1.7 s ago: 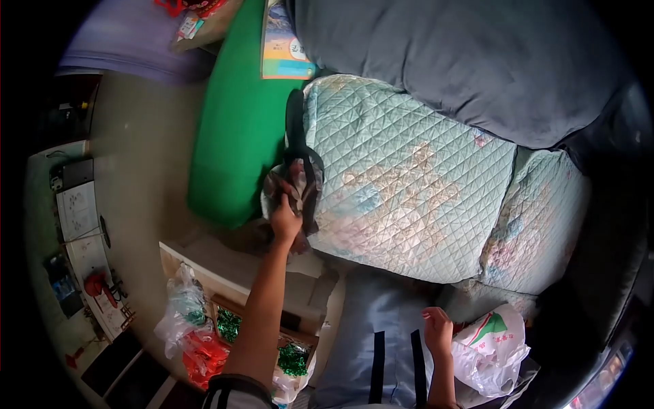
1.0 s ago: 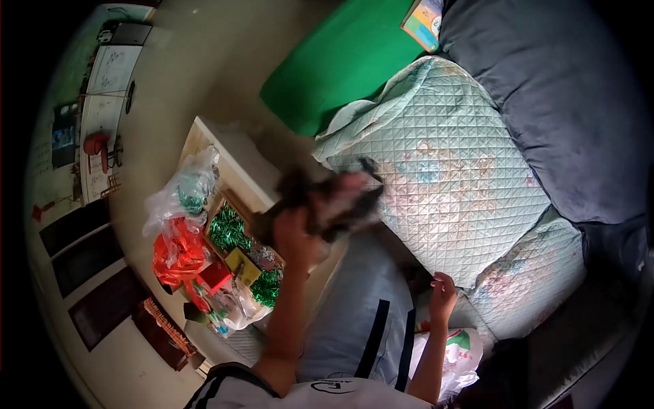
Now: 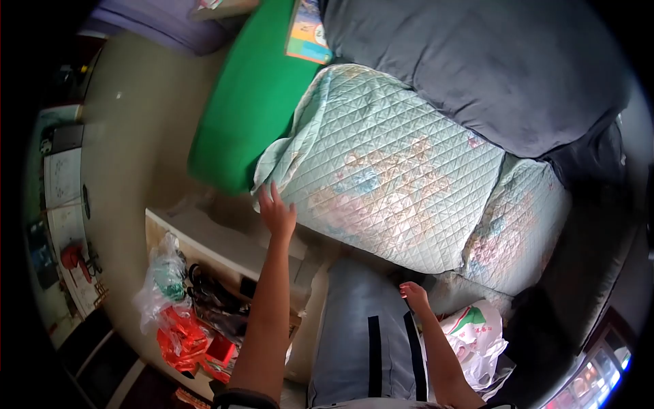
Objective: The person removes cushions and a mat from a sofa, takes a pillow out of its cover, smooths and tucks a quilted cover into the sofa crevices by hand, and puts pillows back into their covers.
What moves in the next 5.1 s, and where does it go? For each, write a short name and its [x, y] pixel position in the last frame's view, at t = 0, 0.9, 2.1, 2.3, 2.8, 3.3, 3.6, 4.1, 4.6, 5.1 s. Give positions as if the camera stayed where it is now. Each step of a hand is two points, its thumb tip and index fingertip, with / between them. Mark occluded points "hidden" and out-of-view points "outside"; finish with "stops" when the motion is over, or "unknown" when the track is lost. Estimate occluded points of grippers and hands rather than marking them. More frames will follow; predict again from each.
mint green floral quilted cover: [409, 179] [409, 179] [415, 193] [416, 193] [403, 190] [399, 187] [393, 186] [416, 188] [401, 189] [371, 180]
left hand: [291, 205]/[272, 183] [373, 260]/[370, 262] [484, 229]/[485, 227] [460, 267]/[459, 266] [405, 259]/[404, 258] [305, 165]/[302, 141] [281, 177]/[278, 165] [355, 268]/[353, 261] [209, 171]/[201, 161] [119, 56]/[127, 39]
right hand: [404, 287]/[400, 287] [435, 291]/[430, 290] [473, 284]/[469, 283] [477, 282]/[474, 281] [456, 277]/[452, 276] [428, 267]/[424, 266] [394, 262]/[391, 262] [357, 207]/[347, 205] [286, 135]/[271, 117] [361, 122]/[359, 114]

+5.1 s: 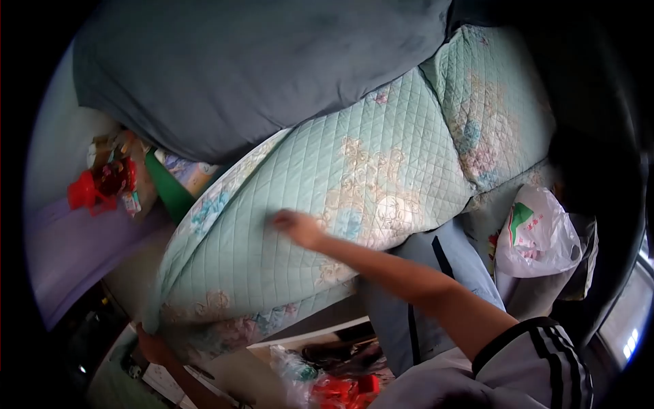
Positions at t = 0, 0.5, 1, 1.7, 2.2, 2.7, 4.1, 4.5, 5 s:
mint green floral quilted cover: [353, 189] [346, 189] [356, 175] [389, 157] [391, 152] [392, 146] [394, 139] [396, 138] [401, 144]
left hand: [147, 331]/[138, 321] [170, 278]/[165, 271] [233, 227]/[226, 211] [294, 151]/[290, 138] [299, 133]/[290, 134] [284, 131]/[279, 122] [311, 120]/[304, 115] [304, 122]/[297, 113] [301, 122]/[294, 121]
right hand: [278, 230]/[273, 222] [340, 191]/[355, 168] [362, 198]/[370, 194] [351, 198]/[357, 199] [382, 115]/[387, 104] [371, 93]/[374, 93] [358, 99]/[362, 86] [365, 94]/[366, 85] [364, 85]/[362, 76]

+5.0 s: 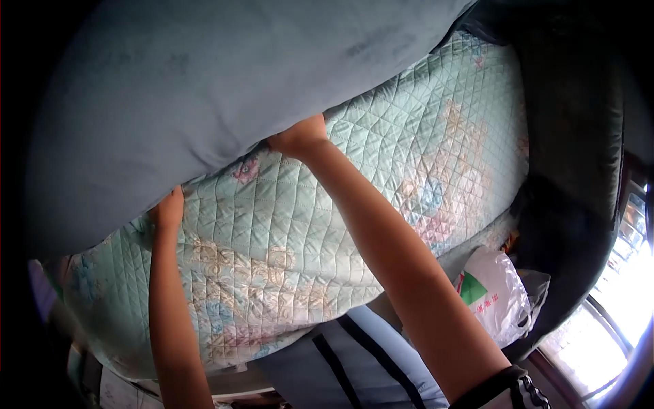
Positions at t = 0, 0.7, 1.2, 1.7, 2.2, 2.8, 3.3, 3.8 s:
mint green floral quilted cover: [322, 225] [313, 214] [310, 191] [297, 193] [299, 187] [297, 169] [306, 176] [307, 169]
left hand: [171, 178]/[164, 172] [165, 173]/[157, 166] [158, 168]/[144, 162] [163, 166]/[148, 158] [175, 158]/[162, 144] [157, 141]/[141, 131] [172, 135]/[156, 122] [171, 138]/[157, 125]
right hand: [266, 120]/[267, 100] [274, 119]/[275, 101] [281, 118]/[280, 99] [276, 112]/[277, 88] [273, 99]/[275, 72] [239, 59]/[249, 25] [312, 75]/[321, 43] [351, 78]/[351, 62]

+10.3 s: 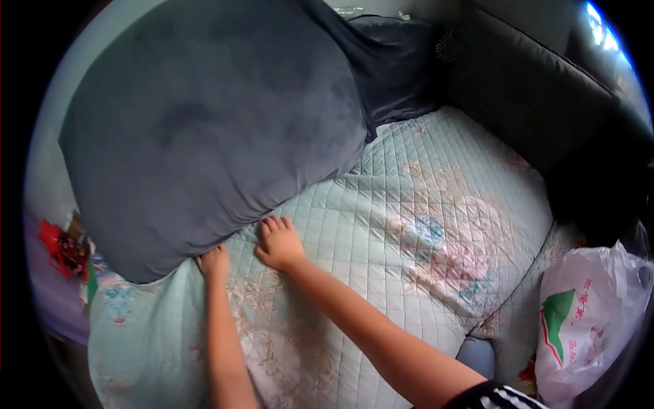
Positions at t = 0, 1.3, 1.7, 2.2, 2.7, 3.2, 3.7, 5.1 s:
mint green floral quilted cover: [327, 271] [375, 327] [364, 339] [378, 329] [319, 340] [286, 367] [280, 388] [281, 374]
left hand: [225, 256]/[210, 247] outside/[352, 406] outside outside [254, 354]/[235, 336] [178, 405]/[170, 398] outside [178, 378]/[169, 369]
right hand: [256, 246]/[260, 221] outside/[406, 396] outside outside outside outside outside outside/[311, 405]

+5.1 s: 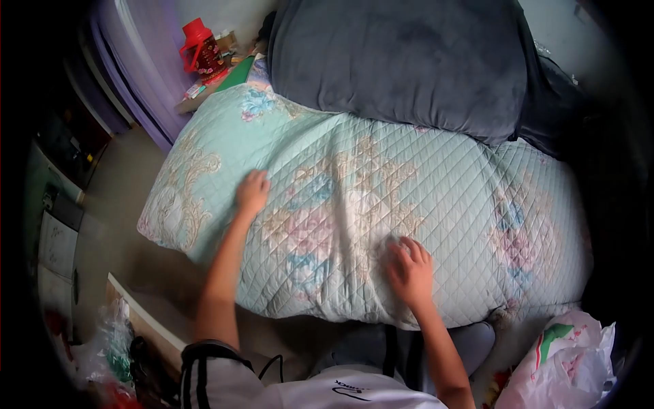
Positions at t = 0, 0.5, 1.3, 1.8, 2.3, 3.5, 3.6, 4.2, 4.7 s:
mint green floral quilted cover: [378, 220] [366, 199] [389, 219] [382, 222] [383, 214] [361, 189] [360, 193] [359, 188] [359, 178]
left hand: [264, 181]/[261, 171] [273, 145]/[267, 129] [273, 147]/[273, 141] [229, 260]/[224, 274] [209, 247]/[199, 254] [321, 108]/[312, 111] [320, 107]/[307, 108] [327, 96]/[315, 93] [327, 114]/[321, 113]
right hand: [392, 267]/[395, 248] [331, 183]/[340, 165] [378, 190]/[372, 190] [378, 199]/[375, 198] [378, 201]/[376, 198] [329, 122]/[341, 110] [328, 120]/[339, 110] [331, 103]/[341, 97] [330, 95]/[338, 90]

